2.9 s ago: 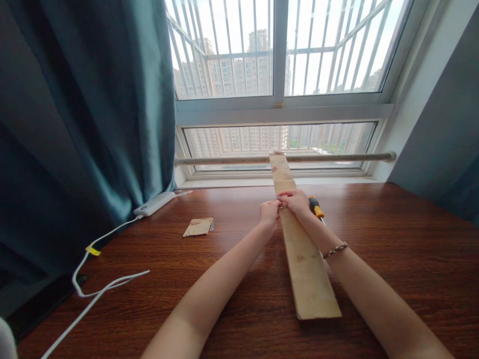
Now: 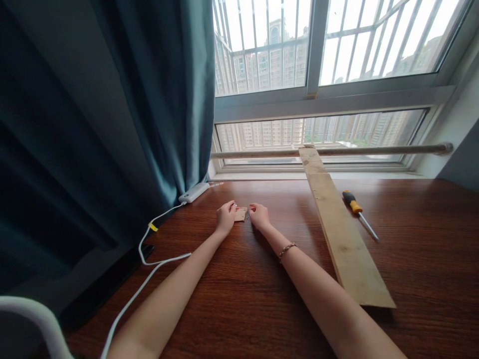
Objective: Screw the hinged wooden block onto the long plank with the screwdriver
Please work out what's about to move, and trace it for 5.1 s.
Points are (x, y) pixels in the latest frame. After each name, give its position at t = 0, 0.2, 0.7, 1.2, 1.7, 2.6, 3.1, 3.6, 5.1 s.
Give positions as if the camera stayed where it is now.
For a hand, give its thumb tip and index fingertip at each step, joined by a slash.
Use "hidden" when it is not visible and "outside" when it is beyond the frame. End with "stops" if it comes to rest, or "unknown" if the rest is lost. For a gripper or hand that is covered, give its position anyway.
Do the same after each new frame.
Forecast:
long wooden plank: (335, 221) (335, 221) (335, 221) (335, 221) (335, 221) (262, 200) (212, 201) (211, 201) (208, 204)
black and yellow screwdriver: (357, 209) (357, 209) (357, 209) (357, 209) (357, 209) (357, 209) (357, 209) (356, 208) (260, 210)
left hand: (236, 205)/(238, 202) (232, 206)/(236, 202) (240, 213)/(242, 211) (238, 211)/(241, 205) (268, 218)/(270, 210) (255, 188)/(257, 193) (210, 194)/(208, 194) (209, 189)/(204, 190) (264, 209)/(257, 212)
right hand: (252, 211)/(248, 206) (253, 207)/(252, 200) (253, 204)/(249, 200) (254, 198)/(249, 196) (311, 197)/(302, 191) (339, 212)/(334, 214) (325, 224)/(322, 230) (357, 219)/(365, 221) (308, 255)/(311, 265)

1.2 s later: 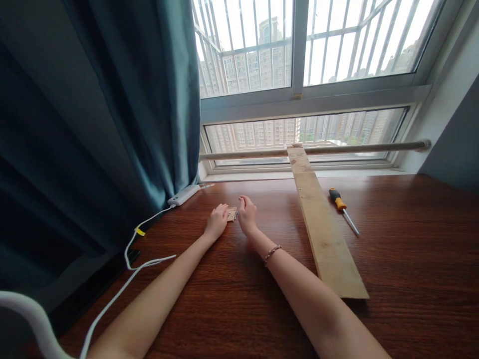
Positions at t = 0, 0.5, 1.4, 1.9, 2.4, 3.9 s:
long wooden plank: (320, 217) (320, 217) (246, 201) (198, 203) (198, 203) (195, 206)
black and yellow screwdriver: (341, 205) (341, 205) (341, 205) (341, 205) (341, 205) (249, 210)
left hand: (227, 212)/(230, 206) (253, 218)/(256, 210) (241, 189)/(243, 193) (197, 195)/(195, 195) (196, 191)/(191, 192) (252, 209)/(246, 212)
right hand: (241, 198)/(236, 197) (288, 196)/(281, 191) (320, 209)/(316, 211) (308, 221)/(306, 227) (341, 215)/(349, 217) (290, 253)/(294, 262)

